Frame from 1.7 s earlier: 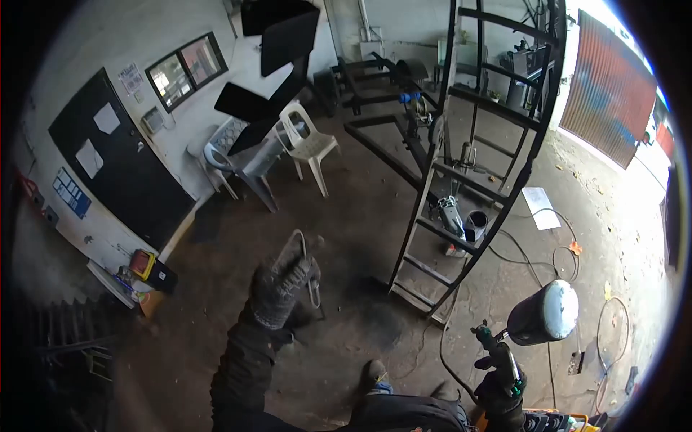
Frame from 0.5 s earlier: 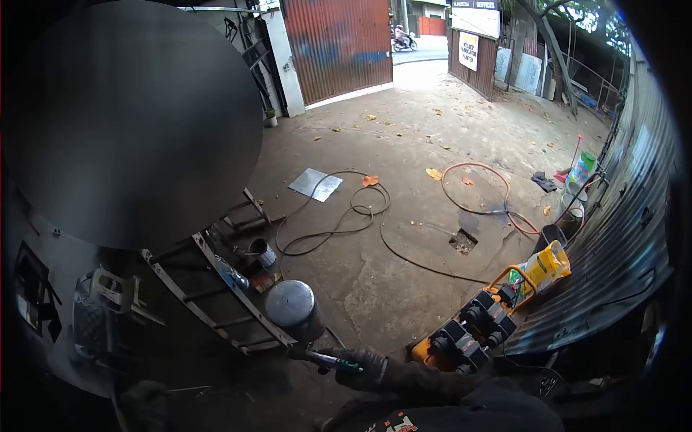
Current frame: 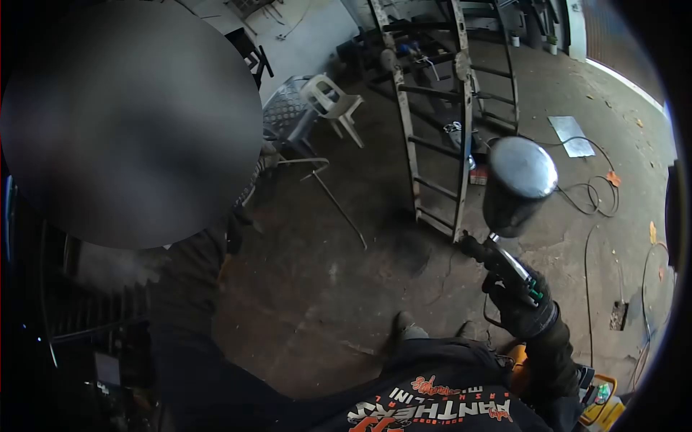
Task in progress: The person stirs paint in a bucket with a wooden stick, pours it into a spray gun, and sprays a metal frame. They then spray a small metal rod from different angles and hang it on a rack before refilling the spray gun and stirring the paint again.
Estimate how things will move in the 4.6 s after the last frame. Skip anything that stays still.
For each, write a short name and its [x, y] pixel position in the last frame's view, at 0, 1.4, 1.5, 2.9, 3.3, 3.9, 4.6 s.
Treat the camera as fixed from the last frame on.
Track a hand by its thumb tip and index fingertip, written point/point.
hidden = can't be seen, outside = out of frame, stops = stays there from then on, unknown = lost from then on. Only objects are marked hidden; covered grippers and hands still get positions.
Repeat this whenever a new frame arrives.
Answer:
spray gun with metal cup: [508, 216] [336, 220] [357, 230] [342, 227] [421, 244] [372, 196] [377, 253]
thin black metal rod with bent end: [339, 207] [305, 250] [302, 243] hidden [318, 233] [313, 244] [311, 249]
bent wire hook: [303, 162] [254, 202] [260, 208] hidden [277, 200] [278, 217] [265, 223]
left hand: [271, 163]/[273, 155] [255, 213]/[246, 203] [252, 205]/[245, 194] [258, 192]/[251, 183] [254, 208]/[255, 203] [254, 218]/[253, 213] [238, 225]/[235, 218]
right hand: [489, 291]/[490, 265] [368, 284]/[371, 270] [384, 290]/[386, 276] [373, 294]/[370, 274] [427, 291]/[428, 279] [399, 285]/[398, 263] [386, 302]/[390, 294]

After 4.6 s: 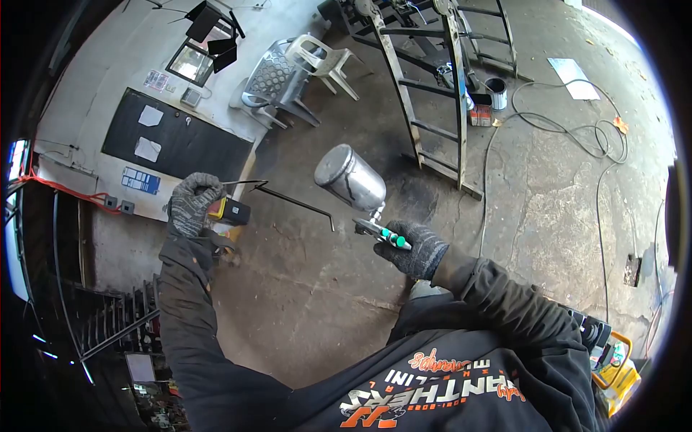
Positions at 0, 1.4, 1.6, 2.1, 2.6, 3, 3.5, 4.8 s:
spray gun with metal cup: [363, 197] [398, 194] [381, 188] [300, 169] [339, 190] [380, 195] [394, 192] [298, 146]
thin black metal rod with bent end: [296, 202] [273, 218] [279, 218] [280, 219] [282, 221] [255, 210] [192, 172] hidden
bent wire hook: [244, 183] [221, 212] [222, 215] [235, 228] [227, 224] [165, 201] [118, 145] [80, 119]
left hand: [217, 189]/[214, 183] [201, 197]/[194, 198] [198, 198]/[193, 201] [208, 189]/[203, 194] [202, 206]/[196, 209] [162, 195]/[163, 188] [101, 169]/[94, 163] [62, 150]/[58, 151]
right hand: [378, 251]/[383, 241] [414, 244]/[417, 235] [405, 243]/[406, 234] [370, 261]/[355, 230] [368, 249]/[367, 238] [394, 246]/[396, 239] [407, 244]/[408, 236] [382, 264]/[363, 227]

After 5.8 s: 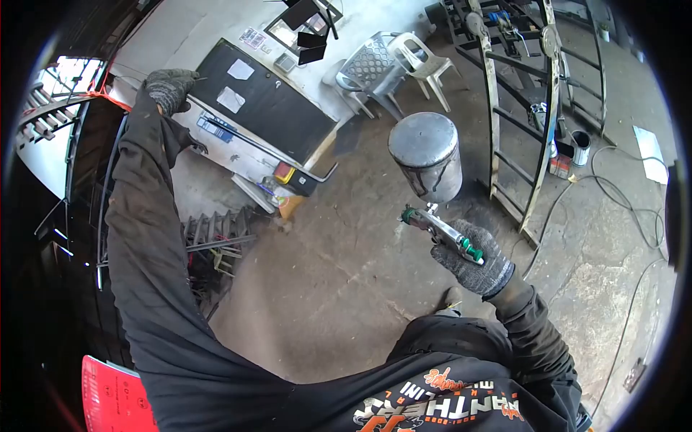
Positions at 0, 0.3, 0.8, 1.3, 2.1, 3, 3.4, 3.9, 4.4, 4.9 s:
spray gun with metal cup: [431, 181] [459, 155] [483, 149] [511, 134] [383, 136] [396, 181] [475, 216] [376, 119] [419, 192] [368, 180]
thin black metal rod with bent end: [270, 152] [266, 132] [269, 135] [272, 134] [311, 173] [341, 177] [348, 177] [354, 198] [352, 198] hidden
bent wire hook: [199, 103] [199, 92] [200, 88] [212, 89] [256, 119] [294, 125] [299, 147] [322, 186] [318, 189] [325, 207]
left hand: [183, 104]/[193, 80] [179, 92]/[195, 68] [183, 85]/[198, 66] [198, 93]/[205, 75] [236, 114]/[240, 98] [275, 122]/[278, 111] [284, 144]/[285, 136] [307, 170]/[309, 164] [303, 170]/[305, 165] [305, 176]/[306, 171]
right hand: [434, 255]/[437, 238] [453, 226]/[458, 212] [480, 233]/[486, 214] [500, 216]/[509, 191] [402, 226]/[408, 206] [415, 246]/[419, 237] [469, 271]/[474, 261] [392, 204]/[396, 183] [423, 245]/[429, 237] [382, 260]/[388, 232]

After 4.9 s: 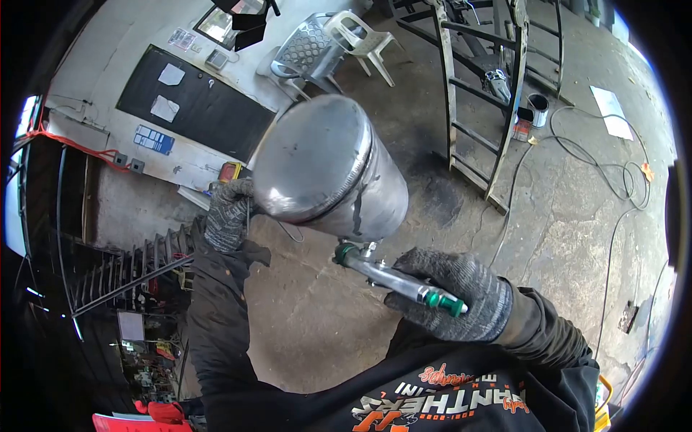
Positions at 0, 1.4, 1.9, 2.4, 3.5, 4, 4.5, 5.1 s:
spray gun with metal cup: [355, 205] [354, 215] [347, 216] [420, 226] [432, 197] [419, 189] [383, 211] [452, 190]
thin black metal rod with bent end: hidden [283, 225] [275, 191] [303, 213] [323, 247] [359, 275] [348, 255] [345, 244]
bent wire hook: [290, 231] [237, 185] [251, 179] [249, 195] [266, 268] [297, 281] [306, 271] [242, 240]
left hand: [257, 198]/[258, 190] [209, 200]/[202, 191] [228, 190]/[223, 186] [222, 192]/[220, 182] [244, 237]/[237, 228] [280, 270]/[280, 274] [293, 271]/[292, 268] [252, 218]/[246, 207]
right hand: [396, 312]/[395, 273] [388, 302]/[383, 276] [374, 284]/[381, 269] [436, 282]/[432, 267] [440, 242]/[441, 239] [452, 229]/[451, 212] [452, 272]/[442, 246] [460, 241]/[462, 226]

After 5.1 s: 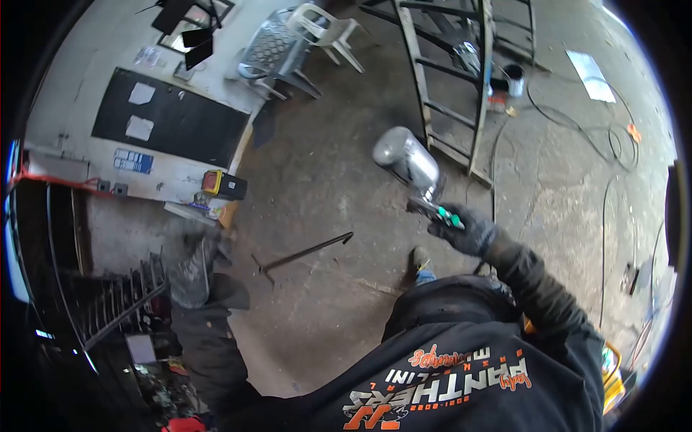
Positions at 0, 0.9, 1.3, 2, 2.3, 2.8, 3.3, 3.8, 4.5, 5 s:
spray gun with metal cup: [417, 178] [324, 233] [439, 197] [420, 64] [392, 47] [377, 37] [375, 38] [382, 45] [387, 43] [573, 61]
thin black metal rod with bent end: [305, 252] [278, 238] [280, 234] [223, 96] [203, 95] [202, 102] [201, 101] [194, 103] [202, 84] hidden
bent wire hook: [205, 262] [216, 224] [213, 212] [179, 93] [176, 81] [183, 72] [186, 70] [190, 76] [195, 50] hidden
left hand: [211, 241]/[204, 230] [222, 227]/[200, 220] [214, 216]/[195, 212] [175, 98]/[165, 99] [168, 88]/[159, 89] [169, 76]/[167, 74] [177, 68]/[179, 64] [180, 71]/[179, 67] [188, 51]/[191, 48] unknown
right hand: [431, 232]/[433, 214] [371, 299]/[376, 280] [445, 241]/[451, 229] [413, 120]/[416, 112] [381, 97]/[385, 88] [365, 82]/[375, 73] [360, 77]/[378, 70] [369, 90]/[382, 81] [370, 96]/[376, 87] unknown

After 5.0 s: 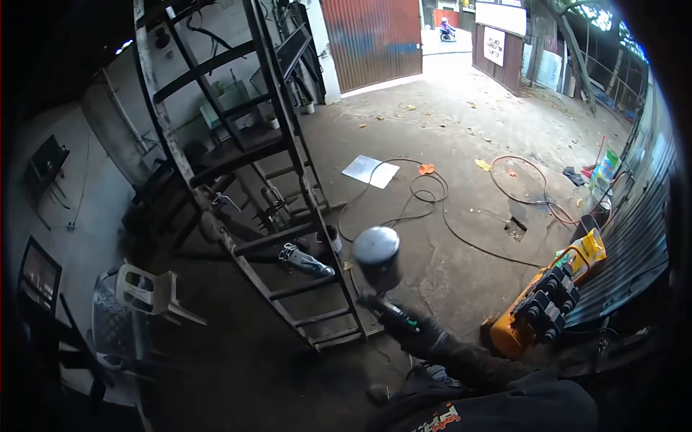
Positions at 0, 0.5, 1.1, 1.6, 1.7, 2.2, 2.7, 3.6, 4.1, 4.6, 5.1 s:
spray gun with metal cup: [475, 221] [541, 151] [573, 148] [508, 99] [494, 86] [447, 64] [410, 50] hidden hidden hidden [367, 53]
thin black metal rod with bent end: hidden hidden [421, 166] [373, 125] [366, 113] [351, 89] [340, 74] [311, 73] stops
bent wire hook: hidden hidden [376, 139] [349, 114] [345, 104] [336, 82] [327, 69] [304, 71] stops

